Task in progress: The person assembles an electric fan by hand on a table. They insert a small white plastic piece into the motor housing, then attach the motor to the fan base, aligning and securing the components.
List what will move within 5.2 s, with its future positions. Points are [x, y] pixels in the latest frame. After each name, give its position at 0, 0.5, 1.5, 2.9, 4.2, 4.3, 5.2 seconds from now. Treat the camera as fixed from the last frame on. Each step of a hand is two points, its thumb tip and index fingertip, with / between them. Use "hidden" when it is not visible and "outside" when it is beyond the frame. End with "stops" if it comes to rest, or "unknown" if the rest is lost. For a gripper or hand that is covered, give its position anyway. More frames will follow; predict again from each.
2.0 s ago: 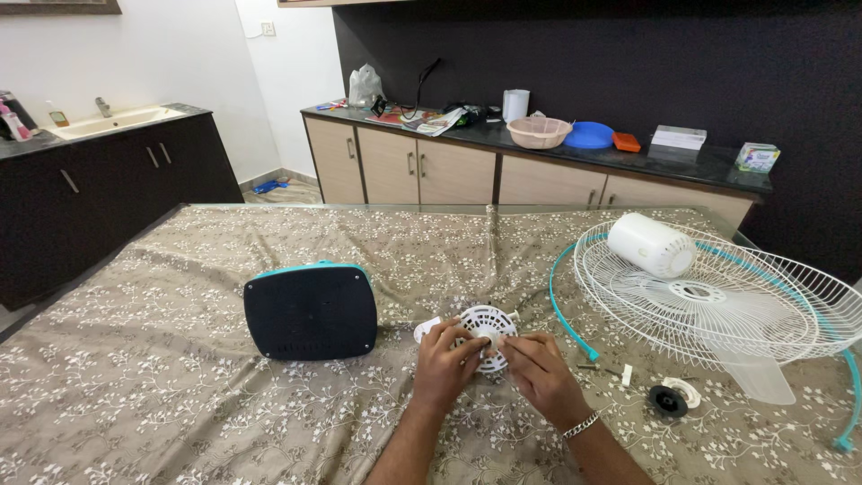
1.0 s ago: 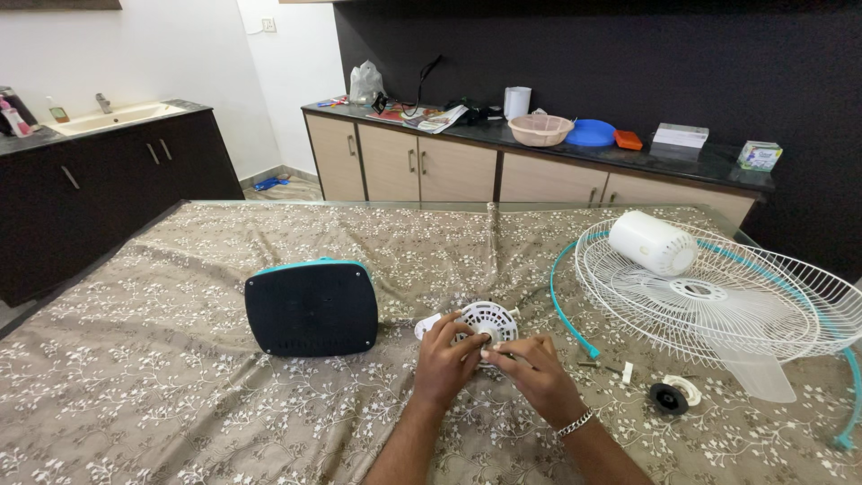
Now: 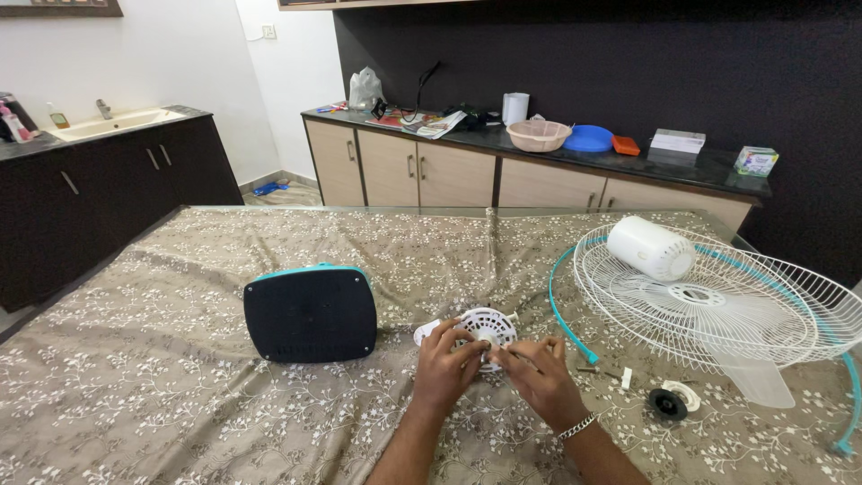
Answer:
green-handled screwdriver: [509, 353] [508, 355] [501, 354] [538, 353] [533, 356] [531, 358] [590, 341]
left hand: [482, 355]/[484, 345] [479, 357]/[482, 344] [481, 357]/[483, 343] [503, 368]/[487, 330] [475, 370]/[459, 315] [477, 369]/[451, 311] [476, 366]/[445, 312]
right hand: [501, 370]/[494, 349] [499, 372]/[489, 352] [501, 372]/[497, 360] [517, 339]/[516, 349] [514, 346]/[511, 351] [515, 353]/[510, 355] [574, 346]/[579, 347]

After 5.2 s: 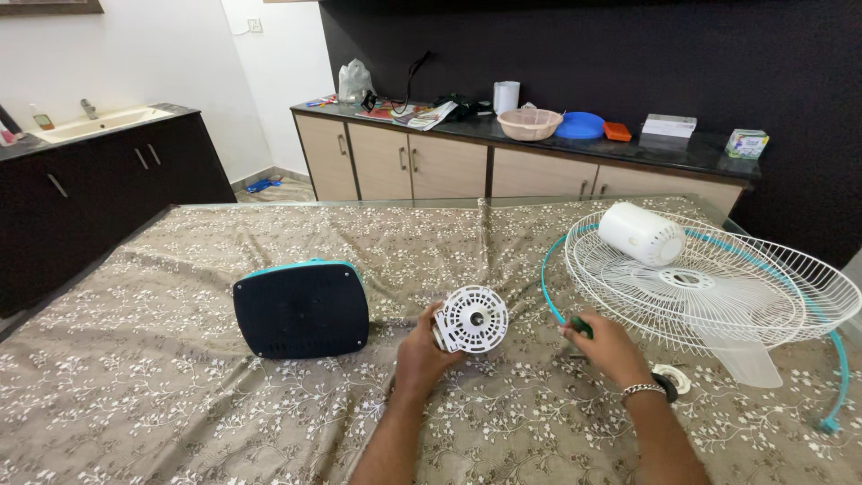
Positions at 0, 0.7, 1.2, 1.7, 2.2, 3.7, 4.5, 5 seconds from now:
green-handled screwdriver: [579, 326] [567, 349] [548, 326] [514, 341] [510, 342] [509, 346] [527, 330] [519, 338]
right hand: [563, 331]/[569, 332] [561, 358]/[563, 353] [523, 334]/[524, 331] [496, 348]/[496, 350] [492, 345]/[494, 352] [491, 343]/[495, 346] [524, 326]/[516, 333] [510, 341]/[514, 330]

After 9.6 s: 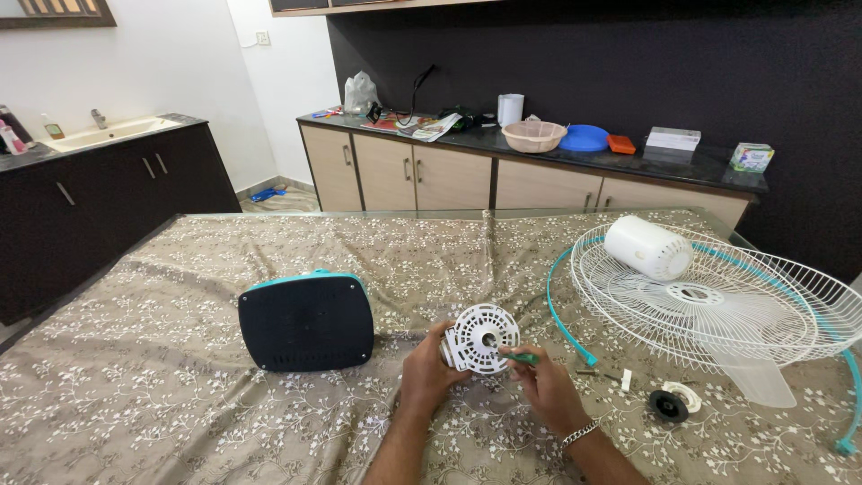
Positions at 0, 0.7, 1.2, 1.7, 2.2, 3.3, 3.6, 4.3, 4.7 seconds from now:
green-handled screwdriver: [520, 357] [507, 351] [505, 355] [504, 362] [504, 365] [503, 358] stops
right hand: [515, 365]/[518, 350] [508, 371]/[507, 350] [507, 369]/[505, 345] [503, 373]/[499, 361] [498, 382]/[492, 364] [499, 374]/[494, 356] stops

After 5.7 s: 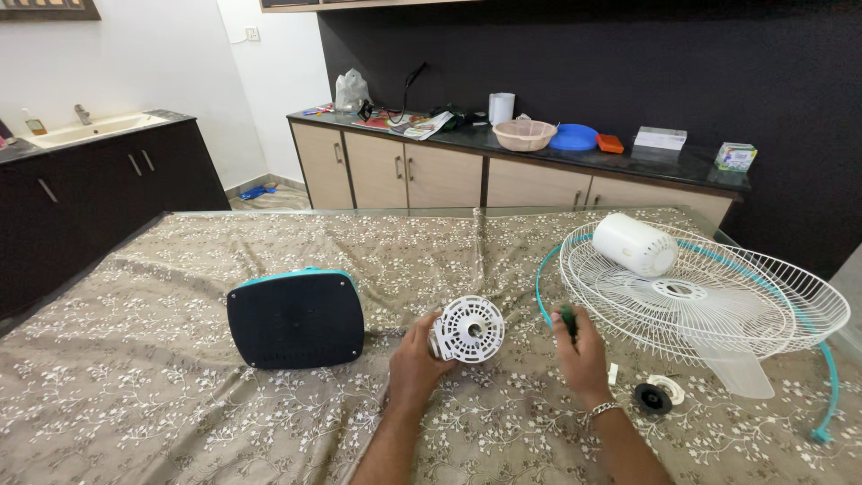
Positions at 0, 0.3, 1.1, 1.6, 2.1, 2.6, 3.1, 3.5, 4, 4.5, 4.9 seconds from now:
fan motor with white round vented cover: [470, 329] [471, 326] [452, 311] [448, 312] [443, 321] [444, 322] [442, 320] [463, 320] [466, 321] [449, 320] [444, 319]
green-handled screwdriver: [568, 322] [578, 344] [566, 367] [562, 374] [533, 365] [525, 359] [525, 344] [517, 342] [519, 339] [519, 336] [508, 344]
left hand: [458, 365]/[436, 311] [457, 362]/[442, 308] [449, 349]/[424, 300] [452, 346]/[423, 300] [441, 330]/[420, 302] [438, 343]/[426, 320] [436, 332]/[435, 322] [465, 330]/[470, 325] [462, 332]/[465, 326] [445, 336]/[431, 318] [435, 324]/[435, 315]
right hand: [556, 317]/[555, 316] [564, 354]/[569, 346] [557, 390]/[559, 366] [562, 394]/[554, 385] [533, 382]/[526, 368] [517, 371]/[520, 363] [510, 349]/[517, 339] [500, 344]/[497, 340] [505, 341]/[503, 339] [505, 340]/[505, 342] [497, 351]/[492, 349]

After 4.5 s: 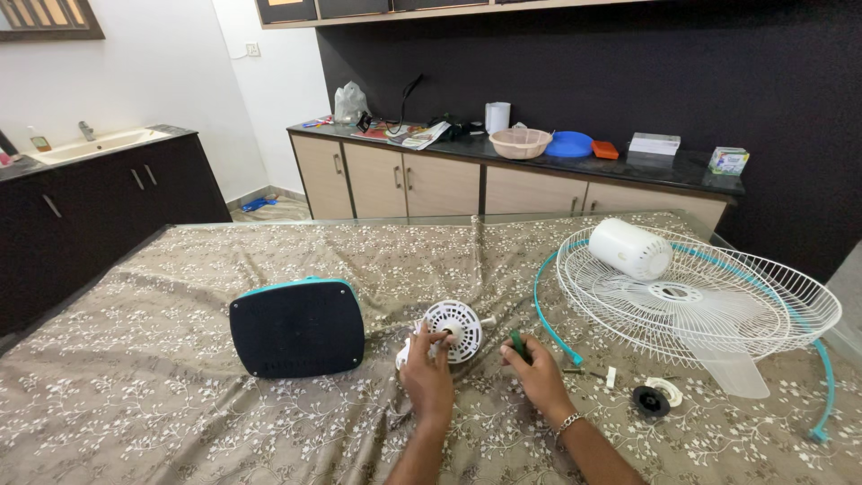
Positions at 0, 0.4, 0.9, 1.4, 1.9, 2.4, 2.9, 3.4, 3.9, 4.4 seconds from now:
fan motor with white round vented cover: [450, 331] [445, 331] [441, 337] [467, 340] [478, 342] [476, 345] [475, 343] [473, 346] stops
green-handled screwdriver: [520, 346] [508, 355] [491, 359] [506, 348] [517, 343] [521, 337] [502, 342] [490, 332] [483, 331] [481, 331]
left hand: [446, 347]/[432, 329] [436, 335]/[436, 326] [425, 334]/[426, 326] [468, 353]/[469, 342] [479, 358]/[480, 347] [480, 365]/[488, 355] [481, 365]/[475, 356] [480, 365]/[452, 339] stops
right hand: [506, 350]/[505, 352] [498, 362]/[493, 359] [484, 351]/[476, 354] [495, 347]/[486, 344] [506, 344]/[504, 334] [511, 343]/[506, 333] [490, 346]/[486, 340] [479, 340]/[483, 338] [473, 336]/[478, 334] [472, 336]/[480, 327]

